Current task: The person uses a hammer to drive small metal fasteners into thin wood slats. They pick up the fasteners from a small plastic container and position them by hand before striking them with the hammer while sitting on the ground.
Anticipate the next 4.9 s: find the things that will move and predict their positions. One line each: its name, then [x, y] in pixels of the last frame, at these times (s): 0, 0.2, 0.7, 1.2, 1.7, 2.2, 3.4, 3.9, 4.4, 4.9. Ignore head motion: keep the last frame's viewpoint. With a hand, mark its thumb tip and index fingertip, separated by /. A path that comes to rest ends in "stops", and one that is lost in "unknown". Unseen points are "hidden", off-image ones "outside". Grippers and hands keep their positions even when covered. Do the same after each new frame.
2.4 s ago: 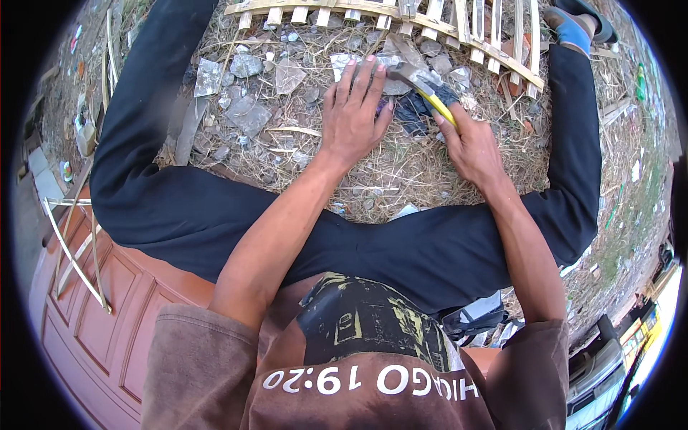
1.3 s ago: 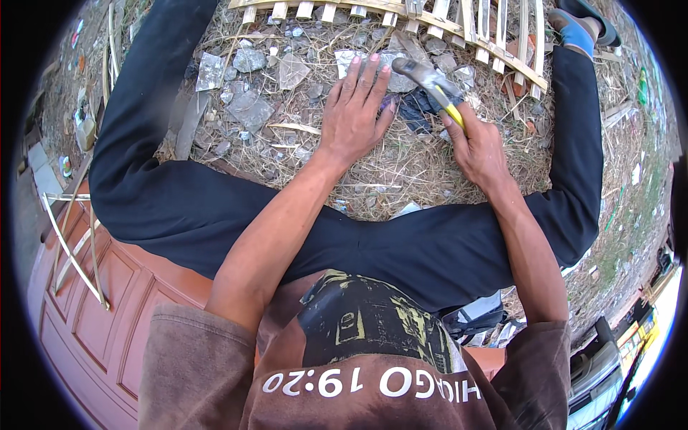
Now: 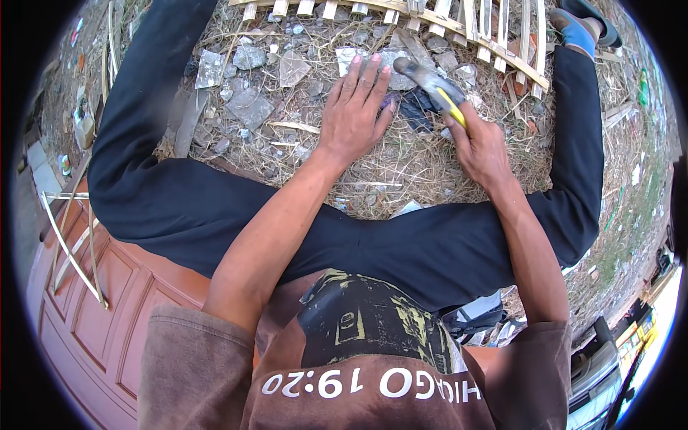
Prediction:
claw hammer with yellow handle: [446, 100] [446, 105] [437, 100] [447, 105] [444, 100] [446, 109] [437, 104] [451, 107] [467, 92] [452, 103]
right hand: [443, 118]/[457, 122] [444, 121]/[458, 122] [445, 119]/[458, 122] [450, 121]/[463, 123] [448, 119]/[462, 121] [444, 120]/[458, 120] [444, 121]/[458, 121] [447, 117]/[461, 117] [462, 106]/[472, 112] [445, 115]/[460, 119]

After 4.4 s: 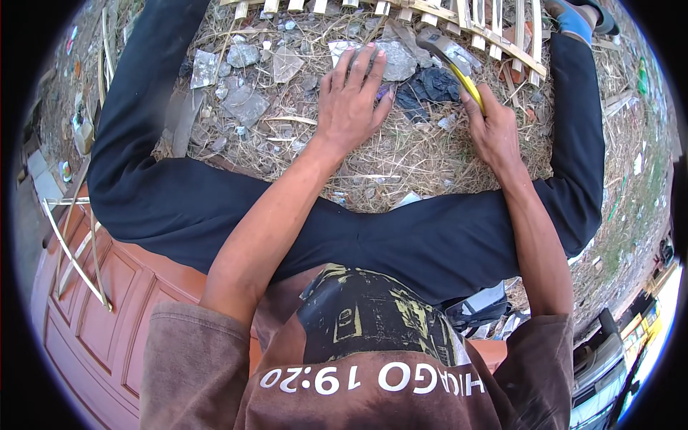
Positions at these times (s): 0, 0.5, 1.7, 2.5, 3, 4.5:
claw hammer with yellow handle: [463, 81] [448, 92] [444, 88] [448, 86] [459, 70] [437, 83]
left hand: [388, 95]/[383, 54] [388, 94]/[382, 55] [387, 94]/[381, 55] [386, 95]/[381, 56] [380, 93]/[374, 53] [380, 54]/[378, 45]
right hand: [459, 95]/[469, 101] [441, 104]/[457, 108] [442, 101]/[453, 107] [443, 101]/[453, 106] [457, 86]/[462, 97] [437, 95]/[446, 108]

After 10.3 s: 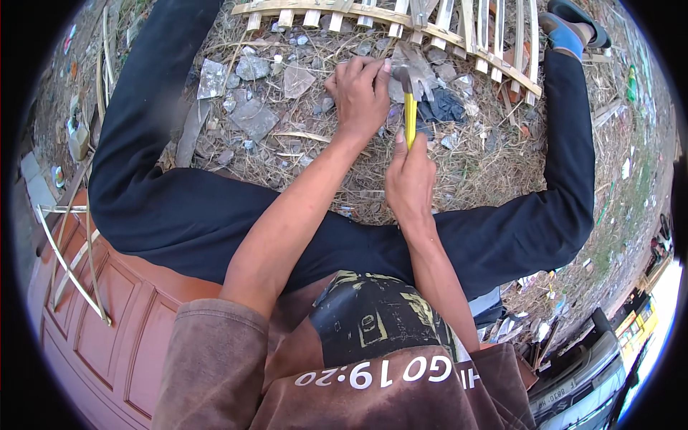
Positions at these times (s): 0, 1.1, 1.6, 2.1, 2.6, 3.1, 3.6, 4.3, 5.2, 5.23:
claw hammer with yellow handle: [410, 111] [422, 105] [410, 107] [423, 110] [428, 111] [458, 106] [446, 102] [421, 107] [439, 108] [439, 108]
left hand: [389, 69]/[385, 64] [390, 67]/[385, 66] [390, 66]/[383, 64] [389, 65]/[383, 65] [389, 65]/[384, 66] [381, 72]/[376, 61] [382, 102]/[385, 80] [387, 99]/[389, 81] stops
right hand: [400, 135]/[409, 144] [406, 134]/[412, 144] [401, 132]/[410, 142] [407, 134]/[413, 143] [405, 133]/[412, 143] [439, 122]/[433, 139] [429, 119]/[421, 136] [413, 131]/[417, 141] [446, 129]/[456, 131] [444, 129]/[456, 131]

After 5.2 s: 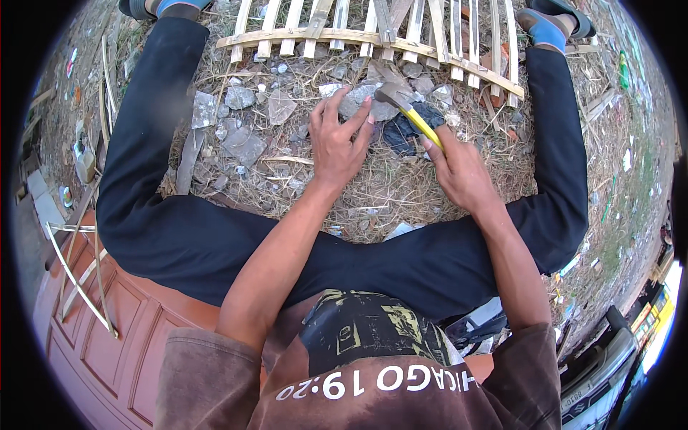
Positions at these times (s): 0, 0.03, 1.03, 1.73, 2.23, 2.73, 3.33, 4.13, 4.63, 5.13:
claw hammer with yellow handle: [418, 121] [418, 122] [417, 119] [417, 121] [418, 120] [429, 124] [435, 119] [428, 113] [422, 123] [428, 121]
left hand: [369, 122]/[369, 102] [370, 122]/[370, 101] [370, 101]/[358, 86] [368, 98]/[361, 86] [368, 95]/[362, 85] [370, 94]/[363, 83] stops

